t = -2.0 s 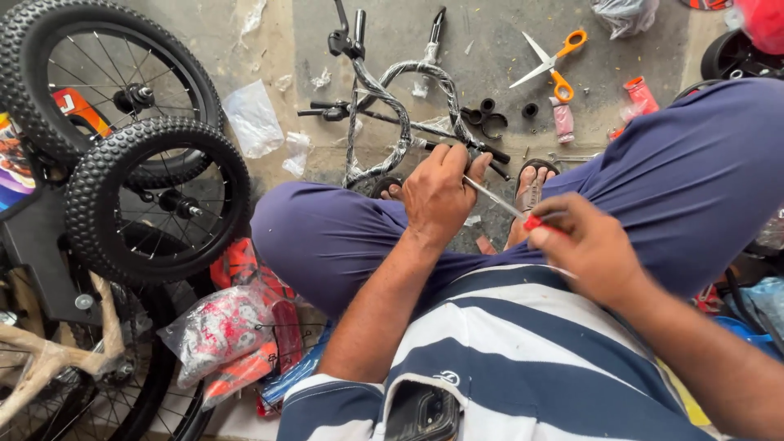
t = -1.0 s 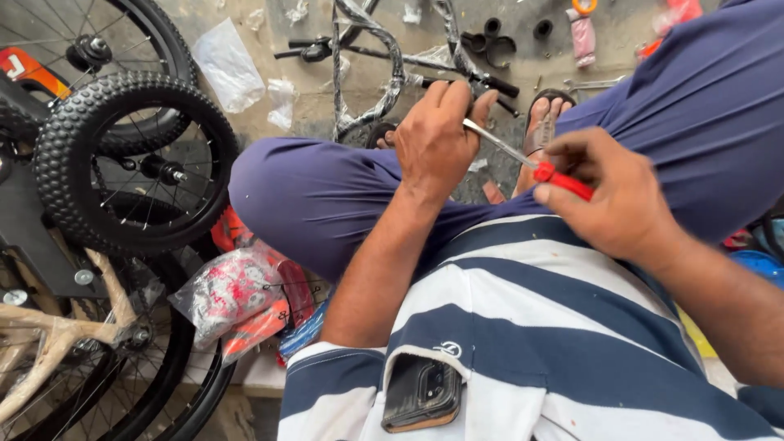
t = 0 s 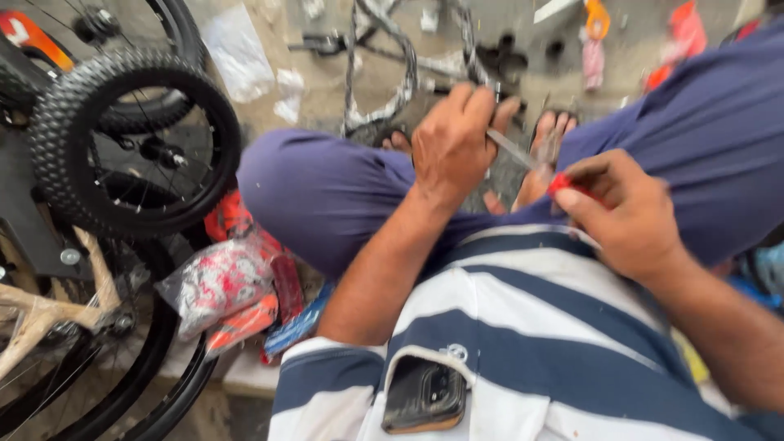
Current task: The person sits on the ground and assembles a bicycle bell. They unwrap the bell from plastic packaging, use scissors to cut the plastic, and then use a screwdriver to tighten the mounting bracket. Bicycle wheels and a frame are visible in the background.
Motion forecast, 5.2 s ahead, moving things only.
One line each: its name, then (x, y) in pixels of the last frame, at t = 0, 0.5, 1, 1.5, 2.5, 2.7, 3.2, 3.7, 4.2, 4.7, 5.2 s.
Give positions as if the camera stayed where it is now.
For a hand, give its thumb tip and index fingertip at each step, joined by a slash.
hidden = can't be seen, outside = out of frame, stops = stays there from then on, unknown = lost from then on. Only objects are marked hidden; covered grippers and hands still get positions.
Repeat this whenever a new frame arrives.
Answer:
red-handled screwdriver: (551, 176) (555, 166) (568, 181) (572, 178) (578, 170) (570, 175) (560, 177) (561, 167) (566, 32) (527, 63) (527, 63)
black plastic clamp bracket: (495, 104) (492, 109) (497, 116) (497, 108) (499, 111) (496, 108) (493, 106) (492, 106) (452, 99) (451, 89) (455, 97)
left hand: (517, 103)/(486, 114) (519, 107)/(486, 117) (524, 120)/(495, 116) (521, 118)/(495, 112) (519, 117)/(494, 111) (518, 115)/(493, 111) (515, 114)/(491, 111) (514, 113)/(488, 110) (465, 93)/(445, 60) (467, 79)/(453, 53) (454, 62)/(465, 48)
right hand: (565, 191)/(578, 169) (560, 197)/(571, 169) (565, 198)/(563, 177) (563, 195)/(564, 172) (559, 205)/(573, 165) (560, 202)/(573, 162) (558, 192)/(554, 169) (566, 182)/(565, 165) (569, 68)/(574, 47) (548, 97)/(548, 89) (556, 87)/(566, 76)

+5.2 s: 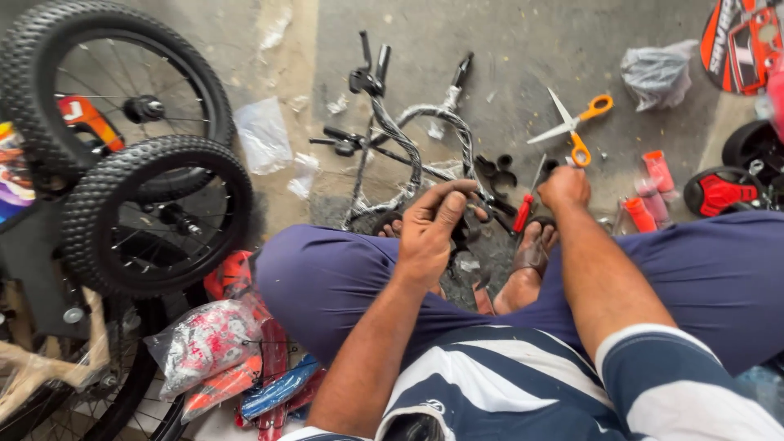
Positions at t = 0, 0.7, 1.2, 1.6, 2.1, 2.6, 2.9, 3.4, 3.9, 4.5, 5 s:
black plastic clamp bracket: (461, 227) (474, 325) (458, 349) (457, 358) (463, 355) (471, 359) (474, 364) (483, 363) (504, 355) (521, 335) (622, 203)
left hand: (463, 199)/(472, 184) (494, 237)/(498, 199) (495, 250)/(502, 211) (497, 246)/(504, 208) (500, 251)/(509, 213) (506, 253)/(515, 215) (506, 252)/(515, 214) (508, 256)/(516, 217) (525, 276)/(528, 243) (518, 248)/(508, 212) (496, 215)/(476, 198)
right hand: (543, 186)/(553, 178) (517, 226)/(519, 209) (518, 232)/(520, 219) (511, 237)/(516, 228) (516, 234)/(524, 228) (541, 235)/(533, 232) (543, 245)/(535, 236) (532, 246)/(538, 232) (528, 254)/(526, 223) (531, 255)/(526, 212) (634, 176)/(628, 165)

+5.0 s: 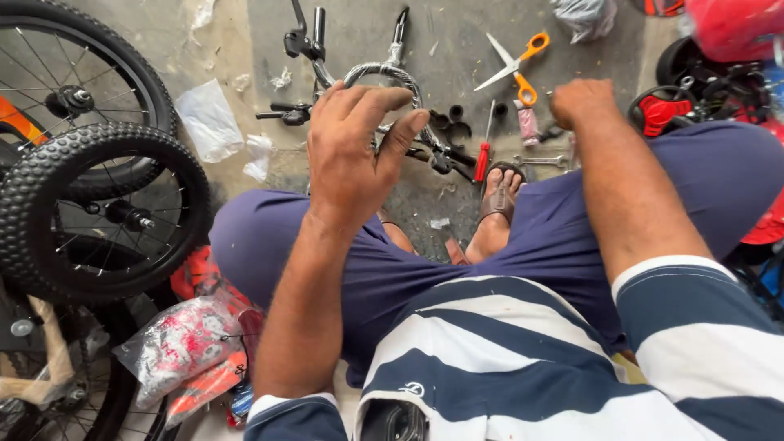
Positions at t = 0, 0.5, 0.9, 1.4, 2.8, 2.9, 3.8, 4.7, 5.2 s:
black plastic clamp bracket: (451, 125) (451, 125) (451, 125) (445, 102) (373, 105) (372, 104) (395, 131) (391, 141) (398, 137)
small metal screw: hidden hidden hidden hidden hidden (451, 88) (475, 95) (439, 132) (448, 124)
left hand: (423, 118)/(403, 107) (430, 105)/(411, 85) (421, 94)/(405, 78) (412, 96)/(397, 82) (432, 117)/(412, 66) (434, 119)/(412, 69) (435, 129)/(442, 89) (445, 162)/(428, 120) (449, 160)/(433, 112)
right hand: (568, 111)/(562, 103) (494, 147)/(503, 144) (489, 137)/(497, 126) (443, 140)/(439, 130) (455, 98)/(455, 91) (456, 78)/(453, 71) (491, 104)/(492, 91) (450, 140)/(447, 128) (450, 133)/(456, 122)

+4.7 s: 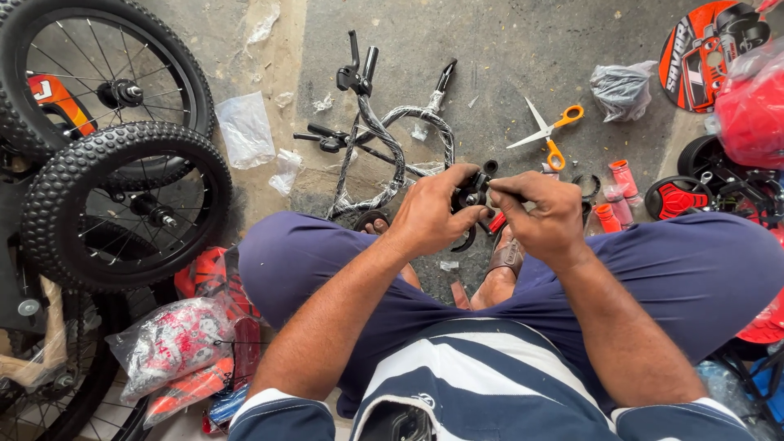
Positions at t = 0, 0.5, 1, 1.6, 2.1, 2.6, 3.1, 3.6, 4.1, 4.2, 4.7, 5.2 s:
black plastic clamp bracket: (472, 200) (499, 204) (485, 202) (492, 234) (497, 231) (529, 237) (514, 237) (499, 224) (504, 216) (510, 216) (536, 211) (538, 152)
left hand: (486, 212)/(476, 169) (492, 211)/(484, 164) (501, 208)/(485, 176) (508, 218)/(507, 194) (517, 225)/(503, 190) (517, 220)/(497, 188) (514, 221)/(504, 193) (505, 223)/(505, 200) (509, 218)/(504, 194) (510, 217)/(504, 193) (513, 215)/(501, 191) (486, 171)/(471, 140)
right hand: (495, 193)/(495, 181) (497, 186)/(505, 177) (525, 171)/(514, 180) (550, 182)/(529, 184) (549, 182)/(530, 189) (550, 188)/(529, 189) (548, 177)/(531, 190) (554, 172)/(527, 193) (546, 177)/(532, 187) (545, 168)/(532, 187) (540, 175)/(528, 187) (535, 117)/(544, 120)

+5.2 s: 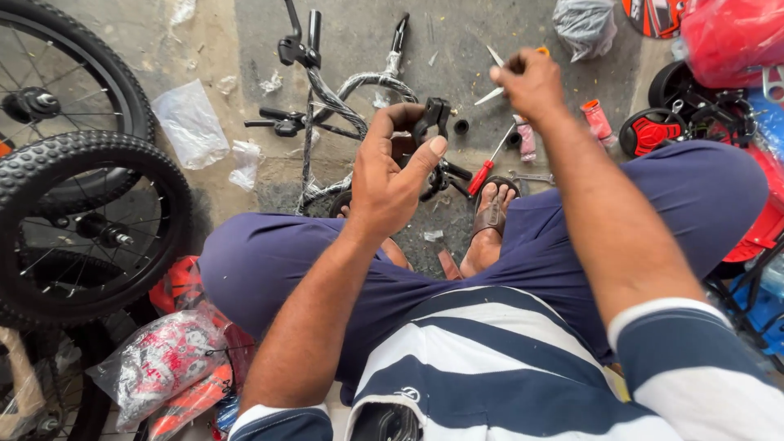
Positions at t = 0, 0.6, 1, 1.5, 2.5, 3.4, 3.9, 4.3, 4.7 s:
black plastic clamp bracket: (429, 129) (413, 111) (433, 125) (422, 170) (388, 179) (429, 110) (429, 109) (452, 80) (449, 88)
orange-handled scissors: (502, 81) (528, 69) (523, 57) (543, 61) stops
wrapped handlebar with stem: (388, 81) (388, 81) (388, 81) (388, 81) (388, 81) (388, 81) (408, 53) (402, 66) (403, 82)
left hand: (440, 142)/(421, 109) (423, 121)/(420, 88) (459, 134)/(436, 100) (450, 176)/(425, 145) (414, 180)/(389, 155) (461, 121)/(431, 78) (464, 115)/(431, 67) (485, 99)/(449, 50) (483, 104)/(447, 55)
right hand: (494, 73)/(504, 74) (521, 109)/(524, 95) (515, 59)/(524, 52) (625, 148)/(641, 137) (530, 234)/(543, 228) (476, 145)/(477, 129) (448, 136)/(460, 130) (436, 143)/(440, 146) (484, 160)/(480, 154)

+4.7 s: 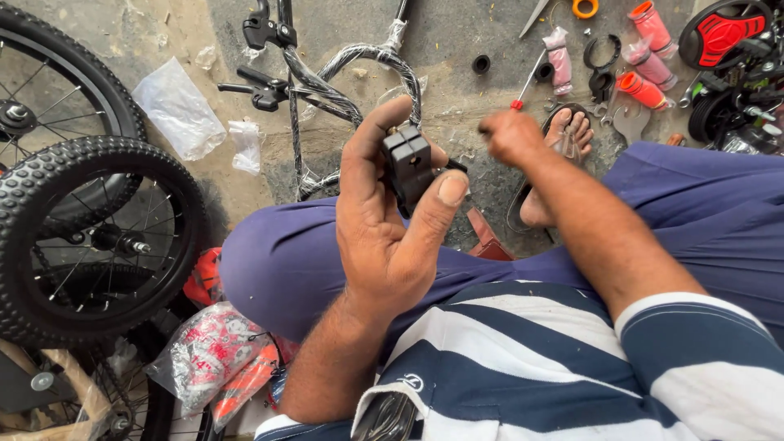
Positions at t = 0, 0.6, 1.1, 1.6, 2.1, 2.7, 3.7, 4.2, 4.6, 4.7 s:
black plastic clamp bracket: (410, 165) (459, 189) (473, 197) (476, 200) (475, 201) (477, 205) (480, 214) (479, 207) (485, 213) (485, 211)
left hand: (455, 184)/(401, 119) (494, 206)/(451, 138) (507, 218)/(469, 152) (504, 224)/(475, 160) (508, 230)/(479, 164) (510, 235)/(491, 169) (515, 231)/(497, 165) (510, 232)/(489, 170) (504, 232)/(497, 183) (504, 231)/(496, 183)
right hand: (489, 138)/(484, 130) (473, 134)/(475, 118) (503, 196)/(508, 188) (499, 194)/(519, 178) (501, 192)/(502, 179) (505, 202)/(491, 185) (499, 214)/(496, 206) (501, 202)/(499, 184) (501, 209)/(499, 201) (500, 210)/(499, 200)

